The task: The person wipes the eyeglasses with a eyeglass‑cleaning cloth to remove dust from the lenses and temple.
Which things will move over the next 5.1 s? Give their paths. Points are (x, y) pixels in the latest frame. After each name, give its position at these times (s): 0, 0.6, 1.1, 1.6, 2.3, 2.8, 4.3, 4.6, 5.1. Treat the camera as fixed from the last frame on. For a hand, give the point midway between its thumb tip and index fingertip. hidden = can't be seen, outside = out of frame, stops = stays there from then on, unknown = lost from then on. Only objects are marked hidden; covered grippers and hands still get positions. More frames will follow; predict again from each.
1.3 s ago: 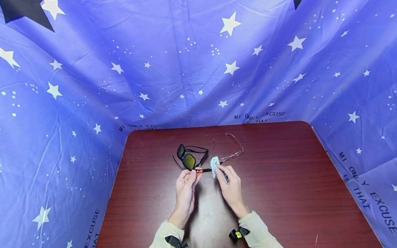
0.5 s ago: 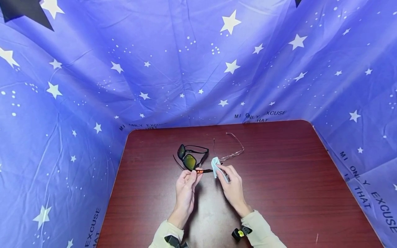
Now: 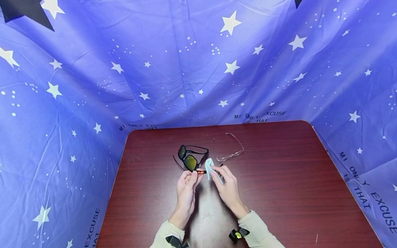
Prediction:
sunglasses with yellow mirrored lenses: (186, 157) (187, 155) (197, 156) (204, 159) (209, 162) stops
light blue cleaning cloth: (210, 166) (209, 167) (215, 176) (221, 176) (223, 176) (221, 179) (221, 181) stops
left hand: (199, 174) (202, 174) (207, 178) (210, 182) stops
right hand: (216, 171) (216, 171) (216, 174) (220, 175) (221, 178) (217, 179) (216, 181) stops

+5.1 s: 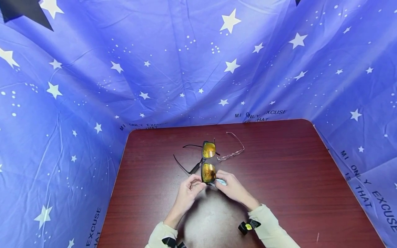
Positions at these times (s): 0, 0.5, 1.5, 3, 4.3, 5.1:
sunglasses with yellow mirrored lenses: (207, 161) (205, 162) (207, 165) (209, 169) stops
light blue cleaning cloth: (221, 182) (216, 171) (221, 170) (222, 169) (225, 168) (228, 167)
left hand: (210, 184) (208, 183) (207, 185) (212, 190) (214, 192) (210, 193)
right hand: (218, 183) (222, 170) (229, 169) (227, 167) (228, 166) (234, 164)

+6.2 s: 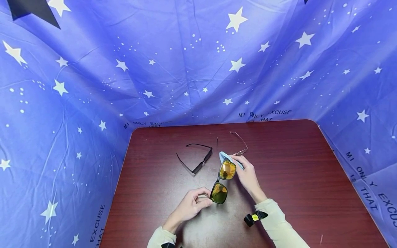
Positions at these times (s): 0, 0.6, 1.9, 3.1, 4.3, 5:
sunglasses with yellow mirrored lenses: (222, 181) (223, 181) (222, 183) (203, 167) (171, 150) (172, 152)
light blue cleaning cloth: (226, 157) (226, 155) (222, 163) (232, 180) (238, 187) (238, 188)
left hand: (218, 202) (219, 203) (218, 206) (200, 189) (168, 163) (168, 165)
right hand: (236, 159) (236, 158) (235, 164) (241, 178) (247, 187) (247, 187)

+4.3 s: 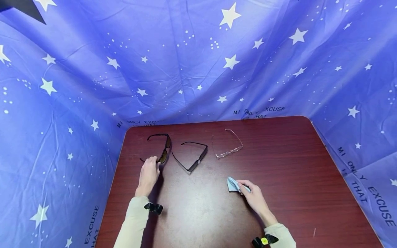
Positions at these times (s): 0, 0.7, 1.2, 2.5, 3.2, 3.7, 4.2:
black sunglasses with dark lenses: (198, 161) (198, 161) (198, 161) (199, 154) (213, 164) stops
light blue cleaning cloth: (233, 185) (233, 185) (232, 186) (230, 178) (216, 166) (206, 171) (212, 164)
left hand: (163, 162) (164, 164) (185, 166) (194, 168) (206, 179) stops
right hand: (242, 184) (243, 184) (241, 185) (239, 177) (225, 168) (211, 176) (216, 169)

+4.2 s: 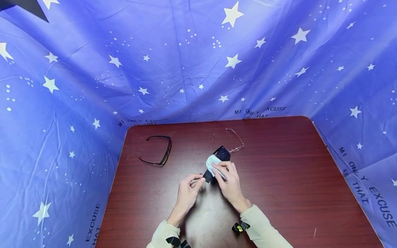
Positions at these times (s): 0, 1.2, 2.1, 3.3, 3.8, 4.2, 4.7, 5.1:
black sunglasses with dark lenses: (216, 164) (213, 161) (213, 161) (213, 163) (216, 170) stops
light blue cleaning cloth: (213, 163) (214, 163) (216, 166) (208, 172) (217, 161) (225, 153) (220, 161) (222, 158)
left hand: (210, 179) (210, 179) (210, 180) (211, 182) (211, 186) stops
right hand: (218, 169) (220, 168) (221, 171) (215, 177) (224, 166) (232, 157) (226, 165) (229, 163)

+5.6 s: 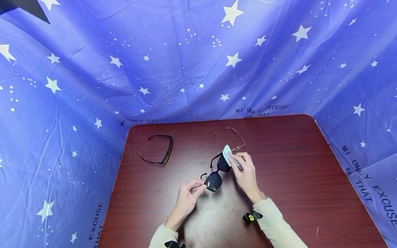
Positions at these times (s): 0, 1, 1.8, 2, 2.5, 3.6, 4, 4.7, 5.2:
black sunglasses with dark lenses: (218, 172) (216, 170) (216, 170) (216, 170) (216, 170) (216, 168) (218, 170) (224, 167) (228, 170)
light blue cleaning cloth: (228, 154) (223, 161) (224, 162) (222, 164) (226, 159) (225, 166) (227, 163) (210, 177) (212, 179)
right hand: (234, 159) (230, 166) (230, 167) (228, 168) (234, 164) (232, 170) (233, 167) (215, 178) (220, 180)

